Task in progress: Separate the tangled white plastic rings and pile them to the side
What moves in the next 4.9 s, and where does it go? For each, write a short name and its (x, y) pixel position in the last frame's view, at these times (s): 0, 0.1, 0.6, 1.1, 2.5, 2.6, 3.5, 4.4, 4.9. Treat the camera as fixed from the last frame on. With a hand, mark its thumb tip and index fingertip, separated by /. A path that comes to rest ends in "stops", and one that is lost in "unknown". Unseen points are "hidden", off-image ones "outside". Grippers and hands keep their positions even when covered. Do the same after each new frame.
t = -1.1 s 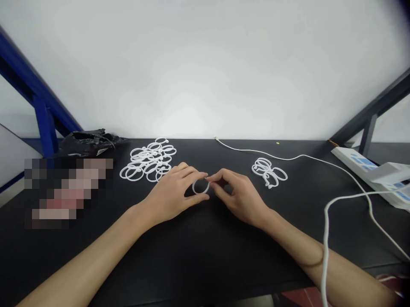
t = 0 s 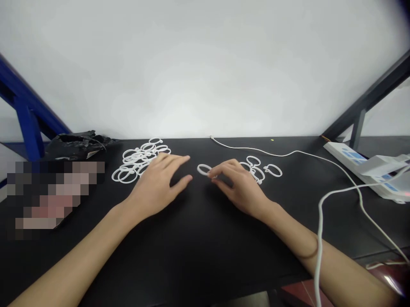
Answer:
white plastic ring: (204, 170) (200, 174) (195, 184) (196, 190) hidden hidden hidden hidden hidden
white plastic ring: (244, 166) (244, 166) (244, 166) (244, 166) (201, 189) (199, 187) (196, 195) (196, 191) hidden
white plastic ring: (258, 174) (258, 174) (258, 174) (258, 174) (258, 174) (258, 174) (258, 174) (258, 174) (233, 177)
left hand: (186, 171)/(185, 157) (199, 185)/(198, 164) (202, 194)/(196, 180) (207, 200)/(197, 185) (199, 195)/(200, 184) (196, 193)/(198, 186) (196, 203)/(201, 191) (204, 202)/(201, 183) (160, 157)/(154, 143)
right hand: (218, 177)/(212, 176) (213, 183)/(207, 183) (209, 186)/(204, 182) (208, 188)/(202, 185) (213, 190)/(205, 188) (211, 192)/(204, 188) (208, 191)/(207, 190) (207, 187)/(203, 188) (238, 165)/(245, 165)

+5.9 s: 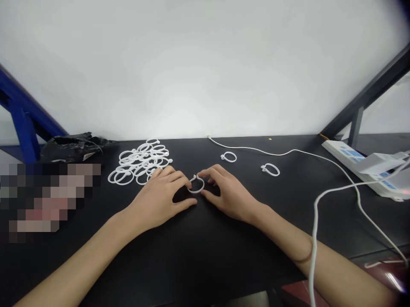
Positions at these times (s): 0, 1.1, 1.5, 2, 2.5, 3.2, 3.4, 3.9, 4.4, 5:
white plastic ring: (229, 157) (229, 157) (228, 157) (221, 165) (194, 182) (190, 194) (186, 187) hidden hidden hidden
white plastic ring: (271, 170) (271, 170) (271, 170) (271, 170) (271, 170) (271, 170) (271, 170) (271, 170) (243, 173) (201, 179)
left hand: (196, 200)/(190, 191) (198, 203)/(198, 189) (167, 164)/(163, 152) (151, 163)/(155, 151) (191, 187)/(189, 189) (203, 203)/(195, 189) (197, 193)/(193, 180) (150, 153)/(142, 137) (166, 163)/(167, 152) (191, 193)/(196, 176)
right hand: (204, 191)/(198, 178) (202, 190)/(200, 195) (219, 169)/(220, 156) (221, 170)/(219, 170) (204, 182)/(200, 181) (203, 186)/(198, 192) (198, 187)/(195, 176) (239, 162)/(243, 161) (246, 163)/(240, 160) (208, 187)/(205, 184)

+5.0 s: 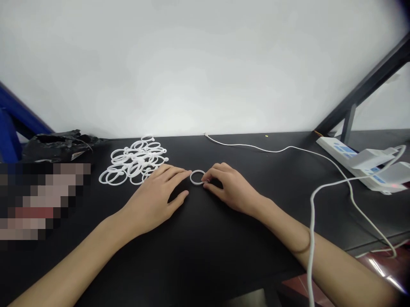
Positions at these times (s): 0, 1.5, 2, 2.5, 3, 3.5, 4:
left hand: (188, 191)/(192, 174) (160, 166)/(149, 148) (171, 174)/(152, 152) (154, 162)/(147, 154) (134, 153)/(133, 150) (133, 154)/(129, 144) (159, 165)/(148, 150)

